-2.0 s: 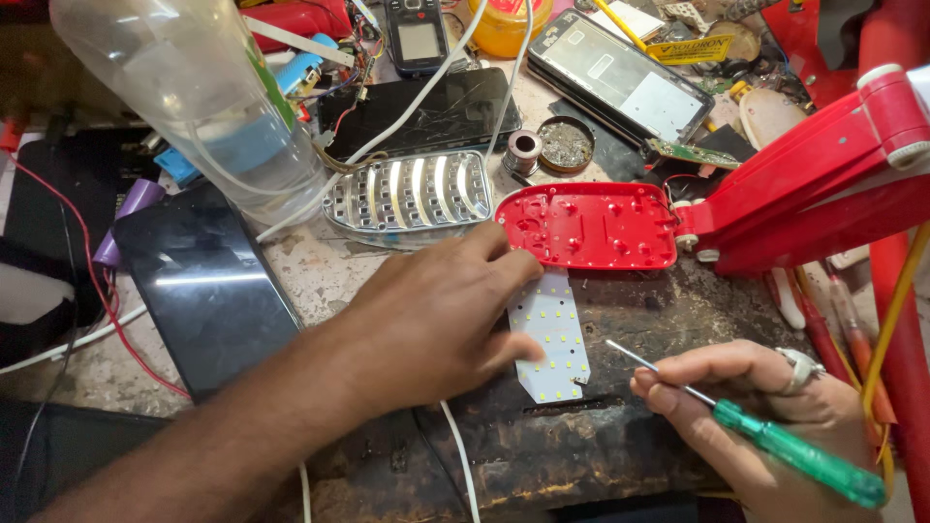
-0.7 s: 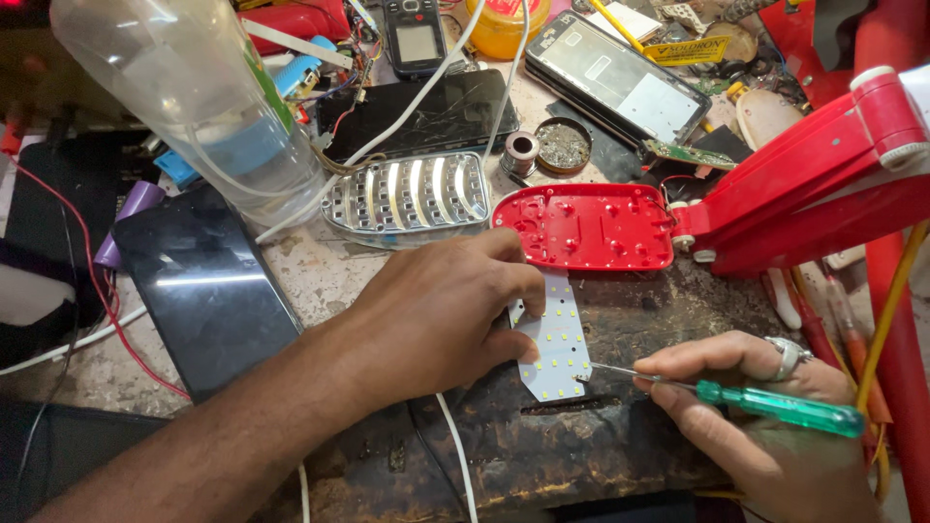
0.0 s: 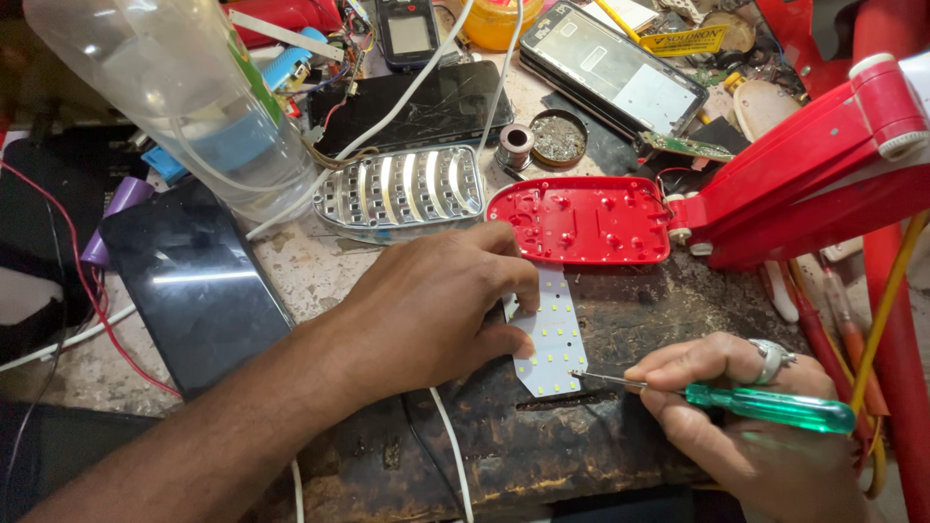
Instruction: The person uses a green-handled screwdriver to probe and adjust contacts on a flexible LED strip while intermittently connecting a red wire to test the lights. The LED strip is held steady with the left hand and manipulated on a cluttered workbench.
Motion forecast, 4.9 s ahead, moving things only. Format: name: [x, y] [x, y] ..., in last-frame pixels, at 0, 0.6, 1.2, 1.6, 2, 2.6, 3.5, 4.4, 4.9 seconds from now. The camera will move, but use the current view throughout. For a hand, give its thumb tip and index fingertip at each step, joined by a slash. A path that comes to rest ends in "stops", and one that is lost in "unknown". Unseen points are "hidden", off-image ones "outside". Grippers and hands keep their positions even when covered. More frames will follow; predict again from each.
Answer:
green-handled screwdriver: [718, 397] [716, 397] [708, 419] [704, 433] [700, 428] [701, 431] [688, 449] [652, 454] [691, 434]
left hand: [526, 360]/[525, 312] [521, 357]/[523, 313] [522, 360]/[524, 313] [525, 359]/[530, 313] [524, 359]/[526, 315] [523, 360]/[525, 314] [521, 357]/[523, 311] [541, 389]/[529, 305] [544, 389]/[538, 297]
right hand: [660, 403]/[660, 386] [652, 397]/[657, 384] [639, 401]/[653, 396] [631, 401]/[644, 396] [631, 397]/[646, 396] [629, 394]/[647, 399] [620, 394]/[643, 400] [601, 391]/[630, 401] [622, 385]/[634, 381]

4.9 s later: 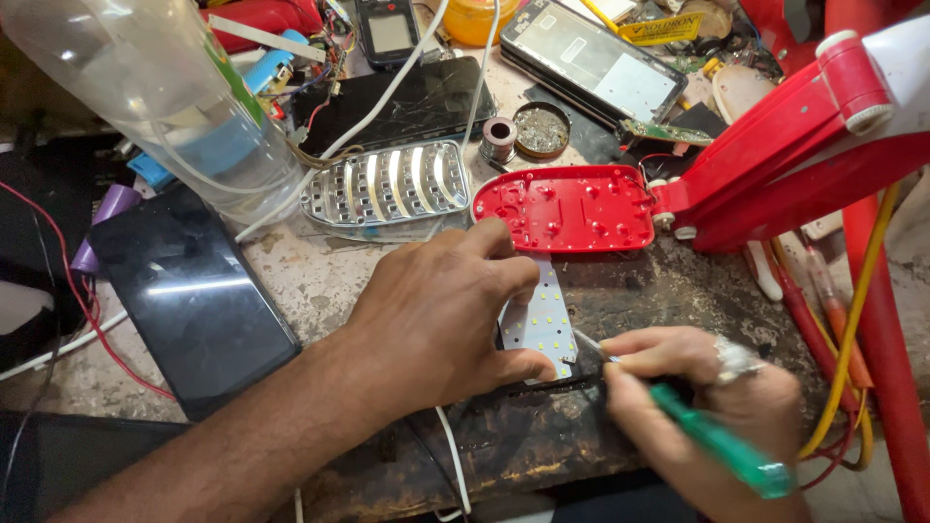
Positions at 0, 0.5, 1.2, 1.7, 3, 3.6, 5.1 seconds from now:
green-handled screwdriver: [686, 417] [668, 427] [678, 429] [679, 420] [640, 449] [631, 423] [634, 441]
left hand: [540, 380]/[530, 289] [537, 379]/[527, 290] [539, 382]/[533, 286] [544, 384]/[532, 287] [511, 324]/[520, 302] [506, 305]/[522, 292] [515, 324]/[518, 298]
right hand: [617, 372]/[628, 368] [606, 378]/[630, 382] [611, 379]/[634, 387] [611, 377]/[627, 377] [577, 417]/[588, 407] [566, 389]/[585, 386] [568, 403]/[588, 399]

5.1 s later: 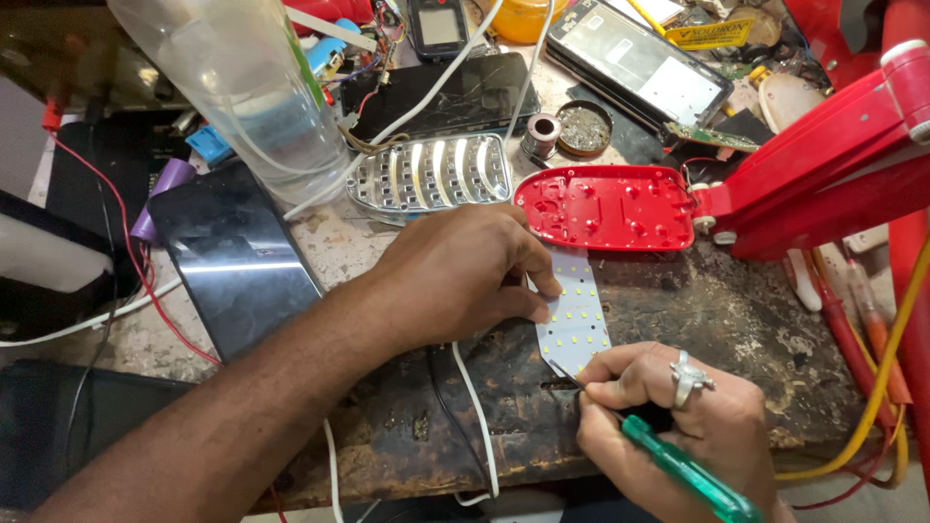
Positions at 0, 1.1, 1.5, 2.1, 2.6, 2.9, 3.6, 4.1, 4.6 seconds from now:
green-handled screwdriver: [654, 445] [654, 449] [647, 442] [649, 437] [651, 436] [674, 438] [731, 453] [833, 352] [712, 312]
black test wire: [448, 411] [448, 411] [448, 411] [448, 411] [448, 411] [448, 411] [448, 411] [448, 411] [425, 333]
left hand: [539, 321]/[543, 295] [539, 322]/[544, 293] [537, 321]/[542, 292] [538, 319]/[547, 286] [538, 318]/[543, 289] [545, 320]/[544, 291] [535, 382]/[541, 291] [537, 348]/[535, 291] [455, 213]/[439, 212]
right hand: [589, 403]/[610, 399] [585, 401]/[608, 401] [582, 395]/[610, 403] [583, 390]/[613, 398] [591, 387]/[621, 391] [600, 404]/[614, 399] [655, 406]/[663, 393] [737, 360]/[719, 353] [724, 329]/[736, 303]

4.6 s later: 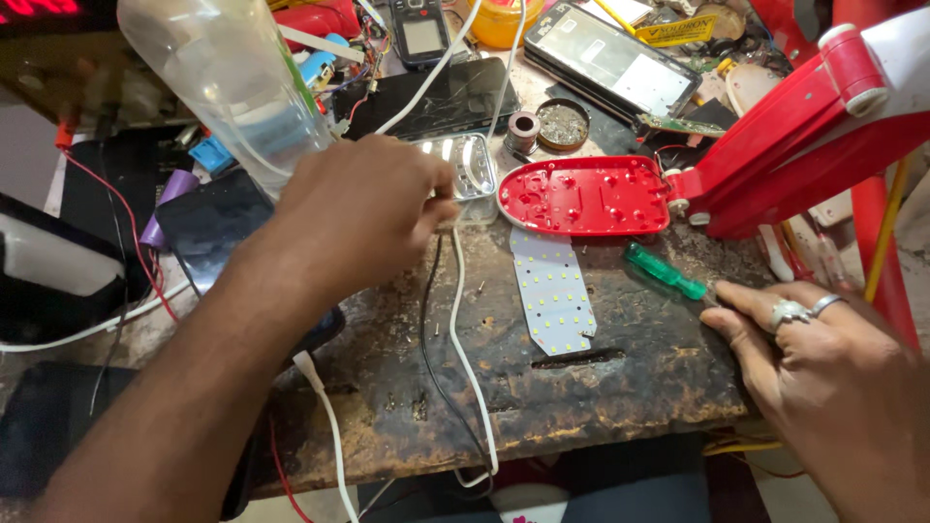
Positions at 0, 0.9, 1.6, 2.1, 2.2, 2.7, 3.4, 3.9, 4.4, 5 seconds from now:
red test wire: [148, 276] [148, 276] [148, 276] [291, 480] [289, 478] [692, 453] [769, 402] [729, 394] [734, 395] [727, 399]
black test wire: [423, 327] [404, 325] [392, 332] [396, 346] [393, 343] [434, 413] [453, 438] [431, 444] [408, 443] [406, 443]
left hand: [448, 213]/[433, 213] [426, 207]/[411, 208] [487, 153]/[527, 158] [506, 192]/[539, 191] [510, 200]/[539, 199] [560, 303]/[614, 275] [618, 332]/[605, 315] [529, 320]/[538, 317] [522, 350]/[530, 342] [514, 349]/[516, 352]
right hand: [711, 311]/[722, 285] [636, 273]/[643, 249] [453, 475]/[452, 465] [494, 481]/[492, 474] [531, 476]/[528, 470] [732, 439]/[726, 427] [643, 338]/[648, 309] [640, 312]/[647, 283] [638, 318]/[647, 302] [634, 320]/[639, 299]

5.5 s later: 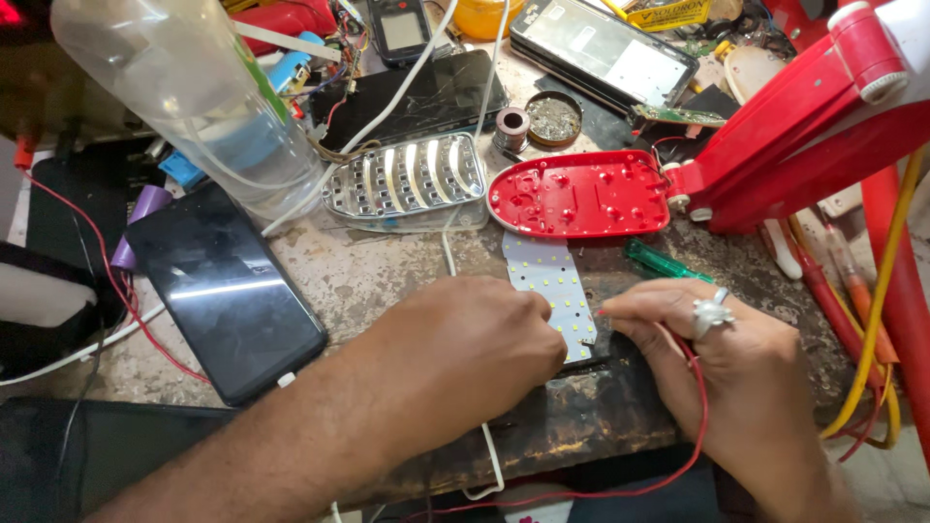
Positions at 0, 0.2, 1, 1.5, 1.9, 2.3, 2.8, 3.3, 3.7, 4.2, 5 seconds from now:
green-handled screwdriver: [697, 276] [697, 276] [697, 276] [697, 276] [697, 276] [697, 276] [697, 276] [697, 276] [697, 276] [697, 276] [777, 301]
red test wire: [705, 414] [703, 413] [672, 384] [655, 375] [651, 369] [659, 385] [663, 410] [670, 411] [714, 418] [605, 389] [545, 439]
black test wire: [427, 487] [429, 484] [78, 393] [92, 371] [97, 365] [76, 362] [79, 379] [421, 459] [404, 455] [424, 462] [398, 463]
left hand: [519, 370]/[512, 367] [527, 372]/[517, 368] [536, 361]/[526, 361] [524, 360]/[520, 361] [517, 357]/[513, 358] [524, 358]/[517, 356] [514, 362]/[515, 362] [516, 363]/[522, 364] [543, 305]/[580, 270] [582, 402]/[594, 390] [490, 391]/[466, 372]
right hand: [626, 320]/[620, 305] [625, 323]/[626, 306] [619, 323]/[643, 305] [604, 326]/[623, 310] [602, 324]/[628, 311] [608, 323]/[628, 309] [603, 332]/[622, 314] [607, 335]/[629, 312] [630, 332]/[656, 322] [610, 394]/[626, 389] [712, 334]/[794, 301]

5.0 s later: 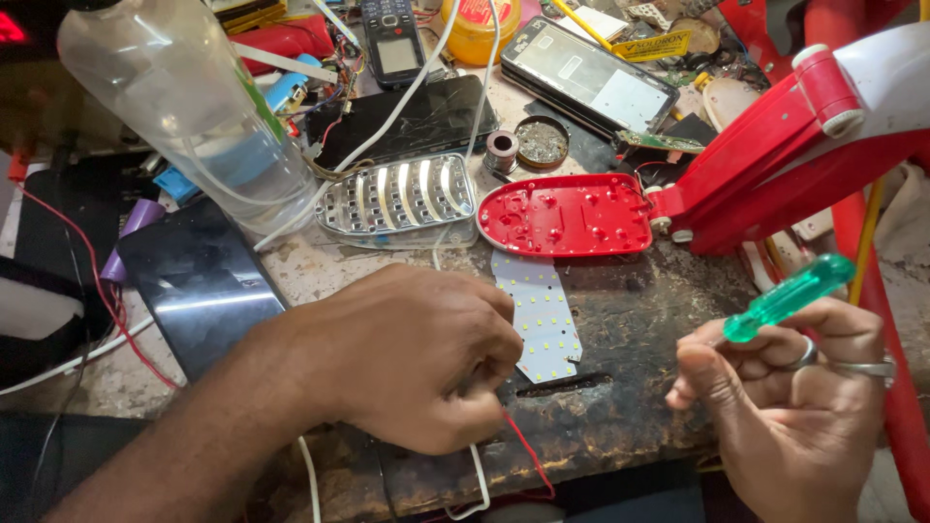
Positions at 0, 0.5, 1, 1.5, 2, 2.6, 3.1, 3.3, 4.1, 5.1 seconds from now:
green-handled screwdriver: [756, 320] [736, 352] [703, 397] [729, 407] [711, 433] [718, 419] [719, 420] [719, 423] [715, 428] [708, 421]
white LED board: [539, 317] [544, 322] [543, 360] [550, 356] stops
red test wire: [532, 456] [105, 303] stops
left hand: [478, 407]/[455, 389] [546, 397]/[544, 293] [520, 438]/[544, 329] [545, 439]/[548, 307] [542, 442]/[560, 301] [543, 441]/[565, 302] [537, 442]/[562, 306] [544, 443]/[561, 309] [539, 438]/[563, 303] [549, 438]/[547, 307]
right hand: [696, 352]/[773, 320] [668, 355]/[680, 317] [635, 394]/[645, 382] [651, 378]/[666, 376] [631, 393]/[647, 393] [632, 392]/[658, 396] [637, 387]/[651, 389] [631, 393]/[657, 398] [627, 392]/[655, 399] [628, 382]/[651, 391]

